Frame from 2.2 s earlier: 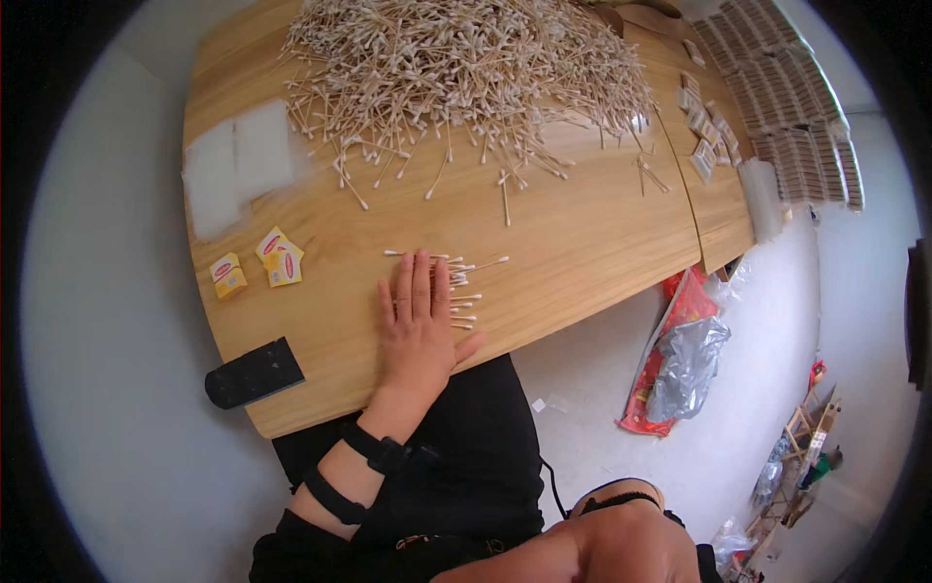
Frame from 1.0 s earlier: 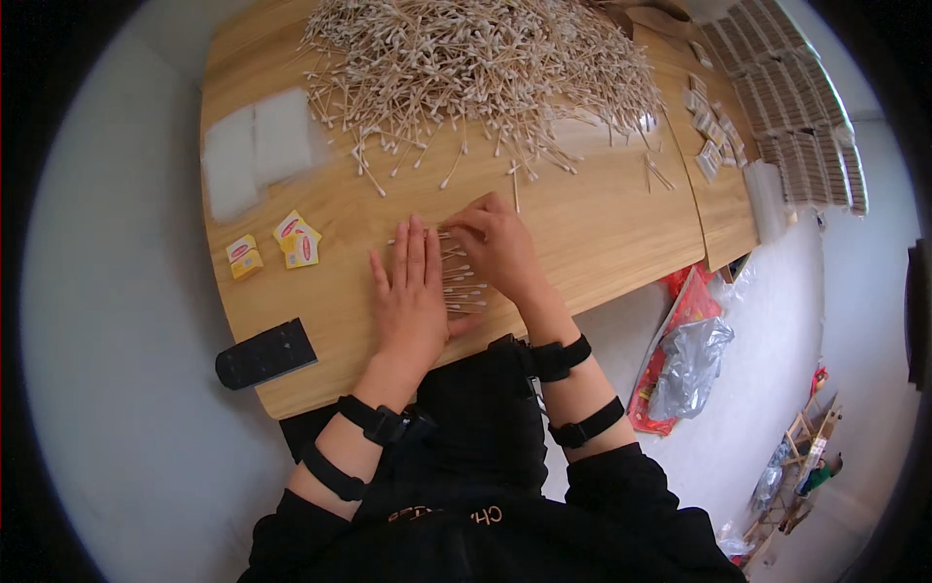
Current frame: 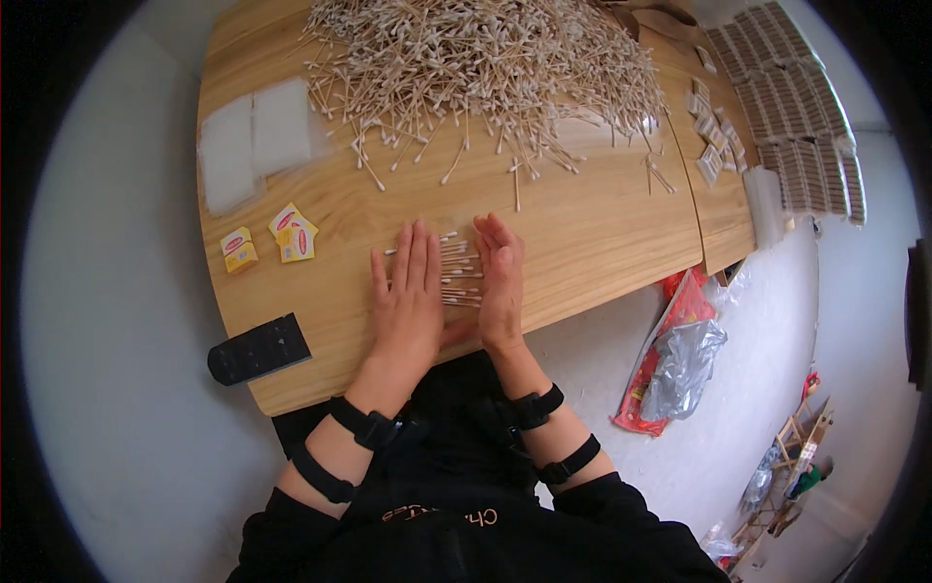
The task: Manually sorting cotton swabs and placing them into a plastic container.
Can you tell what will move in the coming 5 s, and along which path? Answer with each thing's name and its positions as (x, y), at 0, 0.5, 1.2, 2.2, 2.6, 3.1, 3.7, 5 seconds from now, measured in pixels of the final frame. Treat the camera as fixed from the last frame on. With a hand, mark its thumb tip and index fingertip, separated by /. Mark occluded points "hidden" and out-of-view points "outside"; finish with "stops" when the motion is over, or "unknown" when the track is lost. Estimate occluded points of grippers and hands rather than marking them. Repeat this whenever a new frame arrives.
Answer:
row of cotton swabs: (449, 271) (432, 280) (408, 251) (406, 274) (403, 278) (355, 305) (304, 327) (342, 302)
right hand: (503, 246)/(491, 216) (469, 252)/(464, 217) (506, 223)/(485, 199) (440, 217)/(439, 202) (459, 236)/(449, 211) (387, 274)/(392, 236) (336, 284)/(332, 247) (313, 135)/(317, 130)

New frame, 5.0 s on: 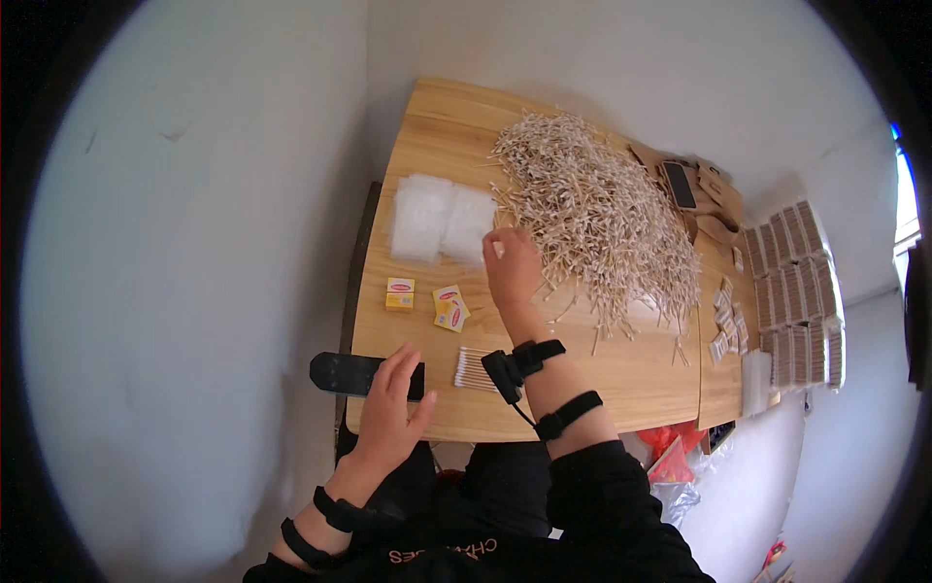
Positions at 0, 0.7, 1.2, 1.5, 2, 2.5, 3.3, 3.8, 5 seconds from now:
small clear plastic bag: (470, 226) (409, 383) (385, 374) (393, 364) (379, 370) (379, 369) (375, 404) (326, 401) (339, 373)
left hand: (433, 398)/(412, 350) (398, 399)/(401, 398) (397, 386)/(393, 389) (387, 380)/(392, 381) (387, 390)/(383, 391) (387, 385)/(373, 382) (385, 432)/(377, 375) (345, 421)/(323, 379) (345, 403)/(354, 349)
right hand: (483, 246)/(487, 244) (426, 388)/(427, 379) (390, 413)/(395, 386) (390, 402)/(398, 371) (387, 379)/(386, 380) (376, 377)/(382, 371) (385, 400)/(385, 391) (374, 404)/(377, 396) (540, 357)/(535, 345)

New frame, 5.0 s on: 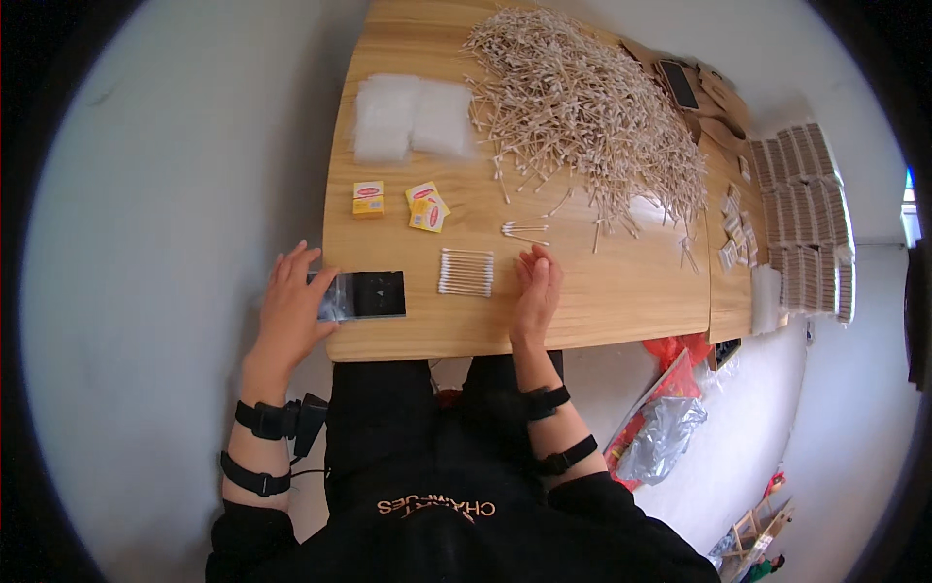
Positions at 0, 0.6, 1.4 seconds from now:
row of cotton swabs: (466, 273) (476, 278) (392, 295)
left hand: (330, 327)/(333, 267) (480, 326)/(470, 259) (427, 349)/(391, 275)
right hand: (542, 259)/(536, 246) (508, 251)/(498, 233) (416, 261)/(418, 226)

